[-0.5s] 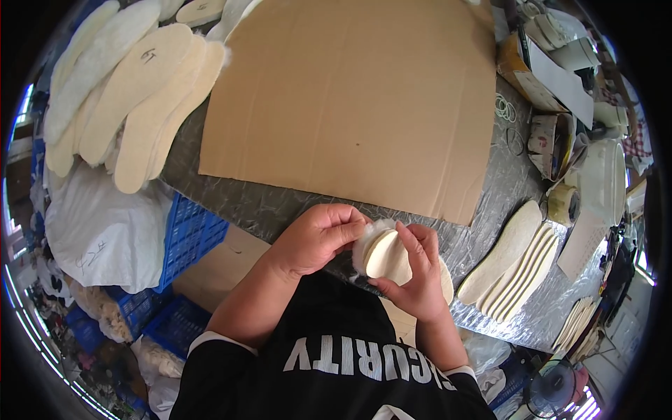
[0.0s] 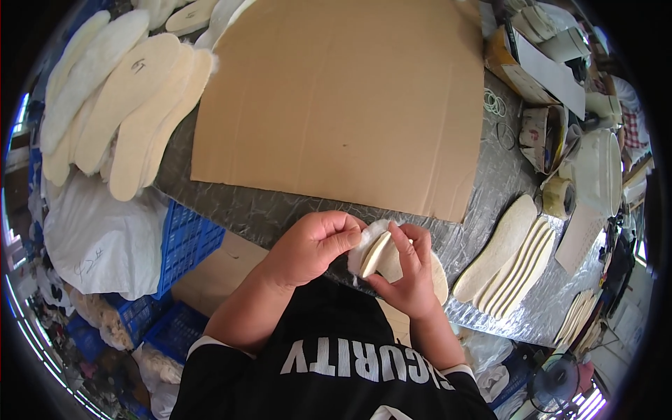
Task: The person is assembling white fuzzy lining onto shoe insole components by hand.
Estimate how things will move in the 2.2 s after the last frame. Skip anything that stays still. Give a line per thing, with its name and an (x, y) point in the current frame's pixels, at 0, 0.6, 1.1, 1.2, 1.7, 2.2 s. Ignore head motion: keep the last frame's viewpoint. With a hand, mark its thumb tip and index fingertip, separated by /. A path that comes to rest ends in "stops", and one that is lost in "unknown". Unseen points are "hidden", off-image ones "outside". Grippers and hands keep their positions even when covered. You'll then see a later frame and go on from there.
cream insole with white fuzzy lining: (376, 253) (377, 255) (380, 263) (380, 264) (384, 270) (386, 264)
left hand: (355, 236)/(361, 243) (349, 228)/(356, 235) (357, 240)/(364, 246) (356, 239)/(362, 246) (342, 211)/(347, 222) (364, 233)/(371, 237)
right hand: (367, 276)/(389, 224) (369, 277)/(395, 244) (359, 289)/(382, 258) (360, 291)/(385, 265) (408, 317)/(416, 304) (393, 265)/(394, 260)

